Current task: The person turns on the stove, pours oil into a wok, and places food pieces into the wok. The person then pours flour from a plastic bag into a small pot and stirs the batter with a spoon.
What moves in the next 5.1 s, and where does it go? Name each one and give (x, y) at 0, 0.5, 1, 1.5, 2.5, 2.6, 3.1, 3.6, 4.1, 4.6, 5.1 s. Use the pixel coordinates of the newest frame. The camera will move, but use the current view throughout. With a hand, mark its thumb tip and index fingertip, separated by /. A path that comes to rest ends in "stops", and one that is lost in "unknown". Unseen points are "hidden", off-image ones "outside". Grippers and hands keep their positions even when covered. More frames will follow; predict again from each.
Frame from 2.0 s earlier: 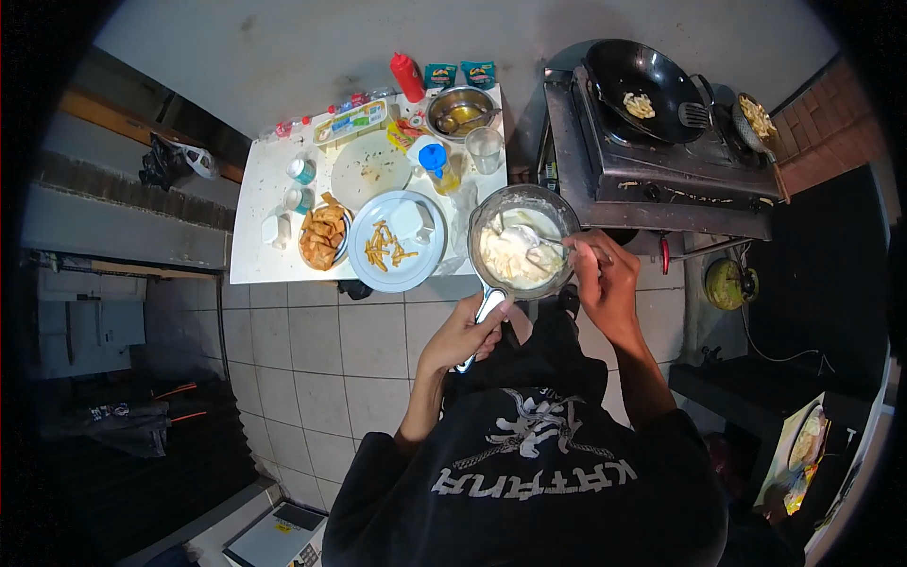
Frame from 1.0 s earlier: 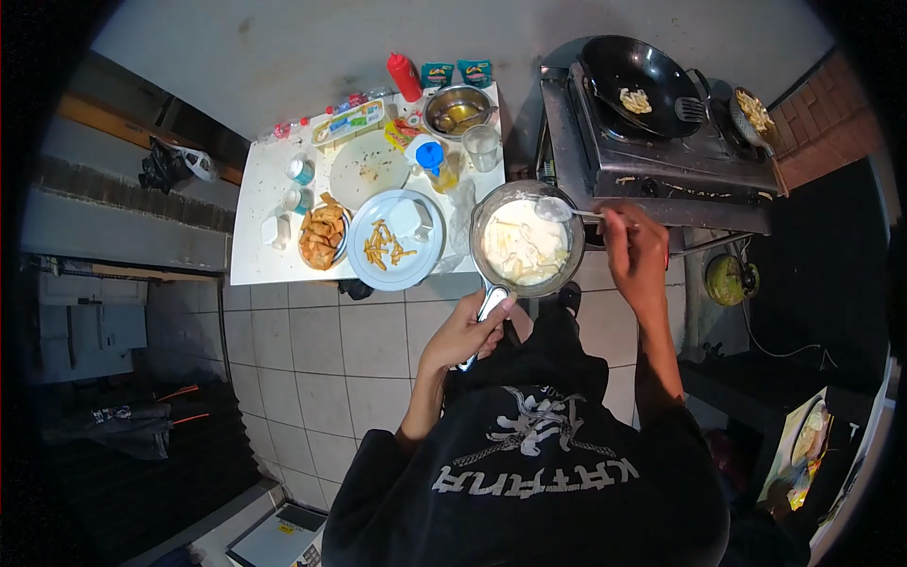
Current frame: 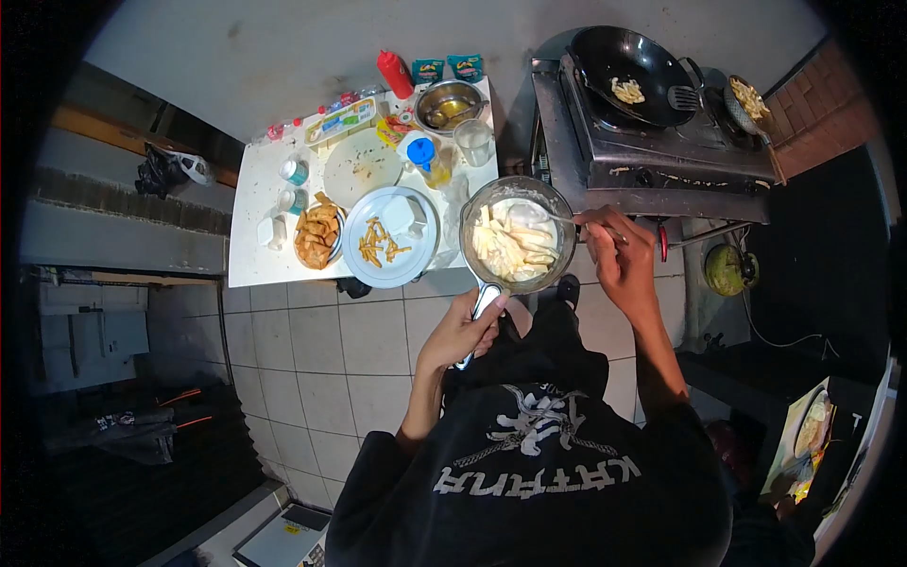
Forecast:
metal spoon: (563, 220) (558, 242) (568, 227) (559, 230) (574, 218) (575, 217) (550, 227) (557, 231) (571, 222) (563, 212) (545, 239)
right hand: (594, 221)/(585, 224) (587, 222)/(568, 240) (610, 209)/(582, 224) (590, 232)/(580, 227) (612, 205)/(585, 218) (610, 211)/(587, 220) (579, 230)/(569, 227) (581, 222)/(574, 227) (612, 205)/(584, 219) (592, 222)/(580, 217) (561, 258)/(551, 243)

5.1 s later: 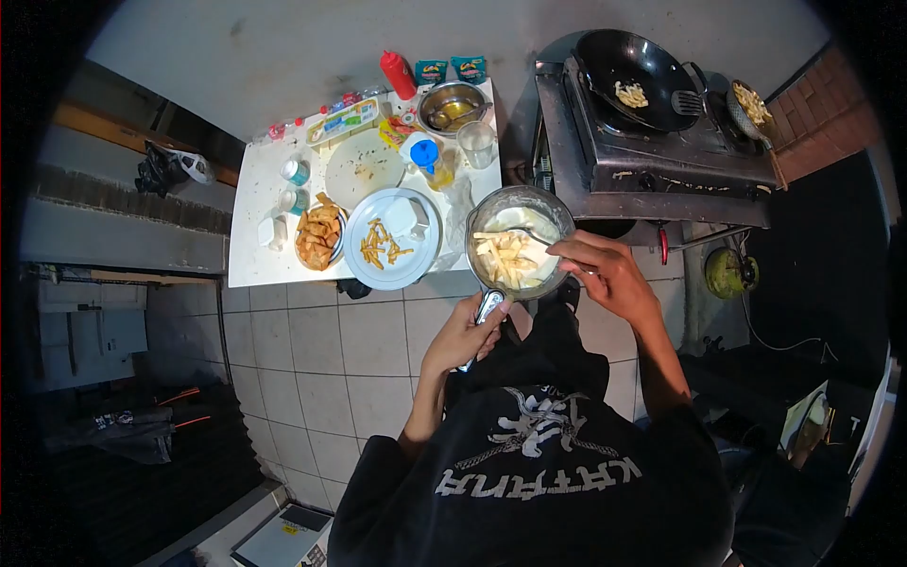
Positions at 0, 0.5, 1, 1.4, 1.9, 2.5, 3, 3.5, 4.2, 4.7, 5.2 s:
metal spoon: (553, 245) (576, 230) (572, 233) (566, 237) (561, 246) (575, 243) (569, 239) (558, 253) (575, 248) (570, 245) (568, 247)
right hand: (568, 265)/(559, 250) (594, 229)/(585, 229) (606, 216)/(579, 233) (594, 239)/(580, 237) (573, 258)/(566, 247) (588, 244)/(584, 242) (603, 234)/(585, 242) (572, 286)/(569, 266) (582, 267)/(581, 250) (595, 239)/(580, 248) (586, 252)/(581, 248)

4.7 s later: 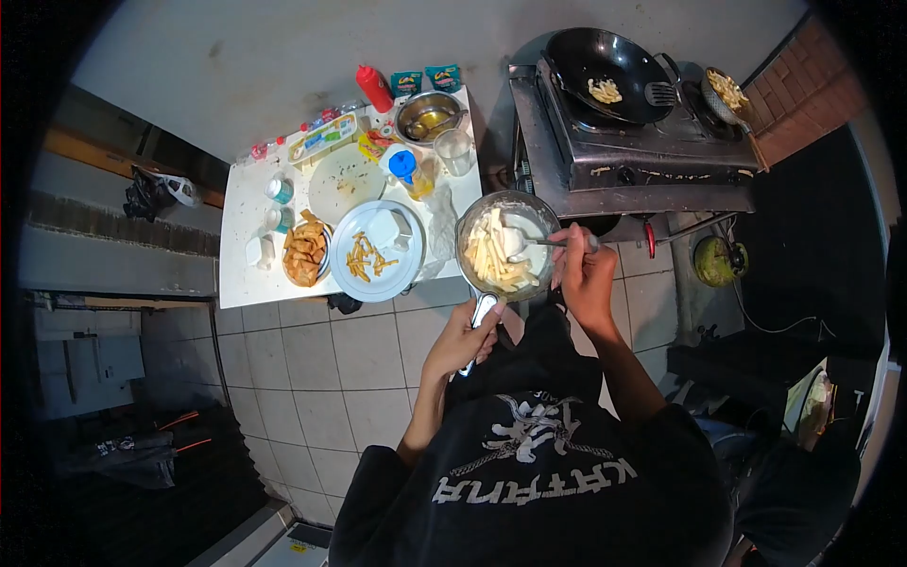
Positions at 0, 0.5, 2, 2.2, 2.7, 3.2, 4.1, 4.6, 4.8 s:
small metal saucepan with white handle: (507, 249) (497, 243) (502, 246) (503, 246) (502, 246) (500, 245) (501, 244) (509, 246) (523, 238)
metal spoon: (547, 242) (544, 244) (571, 273) (557, 267) (567, 236) (563, 247) (565, 256) (566, 254) (579, 252)
right hand: (571, 235)/(557, 244) (562, 248)/(557, 244) (595, 274)/(589, 270) (573, 275)/(568, 268) (584, 246)/(581, 239) (576, 253)/(574, 243) (595, 241)/(589, 251) (602, 241)/(591, 249) (607, 245)/(595, 252)

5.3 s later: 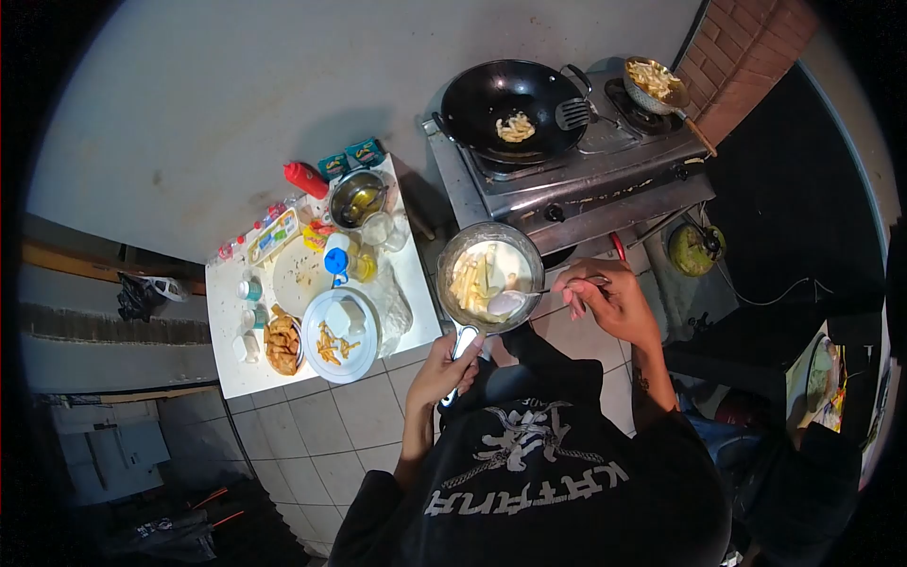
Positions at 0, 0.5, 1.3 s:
small metal saucepan with white handle: (489, 281) (523, 246) (537, 231)
metal spoon: (541, 292) (594, 225) (574, 220)
left hand: (482, 338)/(478, 351) (518, 299)/(513, 314) (541, 281)/(534, 294)
right hand: (571, 281)/(558, 287) (623, 222)/(612, 223) (598, 204)/(581, 219)

